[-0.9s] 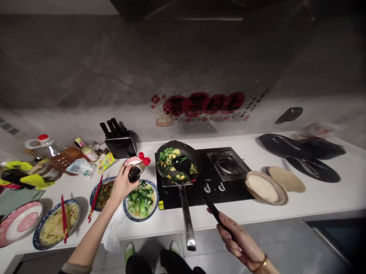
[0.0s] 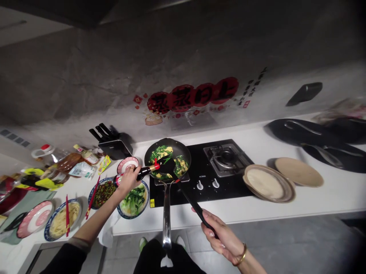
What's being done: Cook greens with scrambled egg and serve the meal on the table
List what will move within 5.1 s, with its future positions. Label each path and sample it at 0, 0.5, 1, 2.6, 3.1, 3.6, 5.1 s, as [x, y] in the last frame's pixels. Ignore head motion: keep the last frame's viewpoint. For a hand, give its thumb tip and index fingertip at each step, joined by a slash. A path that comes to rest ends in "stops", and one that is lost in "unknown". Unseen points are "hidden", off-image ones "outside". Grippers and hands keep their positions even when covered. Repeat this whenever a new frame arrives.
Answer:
dark sauce bottle with red cap: [144, 172] [143, 172] [142, 172] [70, 180] [75, 179] [68, 179] [71, 184]
black spatula: [180, 185] [180, 184] [179, 184] hidden hidden [122, 174] [172, 154]
left hand: [138, 179]/[141, 167] [136, 179]/[140, 168] [137, 179]/[140, 167] [72, 179]/[61, 180] [73, 177]/[62, 177] [60, 175]/[61, 169] [165, 208]/[175, 216]

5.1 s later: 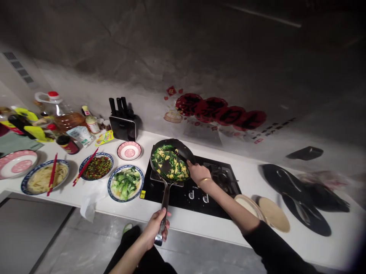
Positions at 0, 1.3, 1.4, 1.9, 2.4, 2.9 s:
black spatula: [184, 156] [196, 172] [192, 163] [180, 169] [173, 153] hidden
small pink and white plate: [129, 151] [129, 151] [129, 151] [129, 151] [132, 147] [76, 186]
left hand: [166, 205]/[170, 214] [165, 204]/[168, 214] [166, 205]/[170, 214] [120, 153]/[120, 154] [113, 150]/[116, 149] [32, 203]/[36, 203]
right hand: [191, 169]/[189, 163] [212, 177]/[207, 173] [203, 173]/[199, 167] [189, 190]/[191, 180] unknown

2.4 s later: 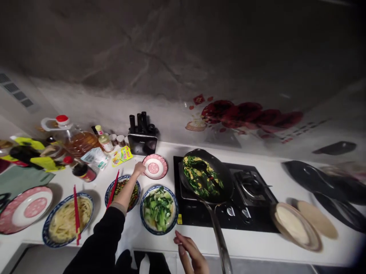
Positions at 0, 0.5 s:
small pink and white plate: [154, 166] [107, 232]
left hand: [140, 177]/[142, 175] outside

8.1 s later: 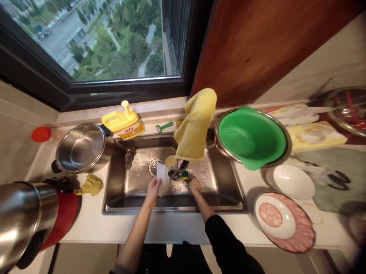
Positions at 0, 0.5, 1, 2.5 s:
small pink and white plate: [162, 180] [160, 183] [171, 186] [173, 181]
left hand: [164, 180]/[165, 176] [161, 180]/[163, 178] [173, 179]/[172, 178] [162, 176]/[167, 174]

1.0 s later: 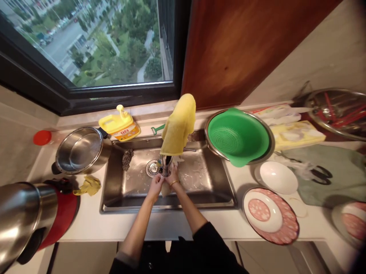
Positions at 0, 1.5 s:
left hand: [167, 176]/[166, 174] [157, 173]/[162, 172]
right hand: [161, 171]/[160, 163] [178, 181]/[179, 173]

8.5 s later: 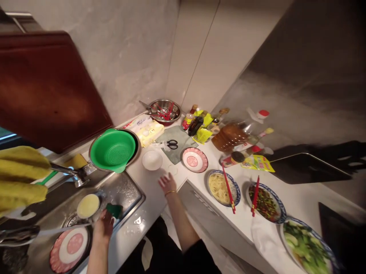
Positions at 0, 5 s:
pink and white plate: [194, 160] [70, 225]
left hand: [105, 211]/[108, 206] [13, 267]/[25, 256]

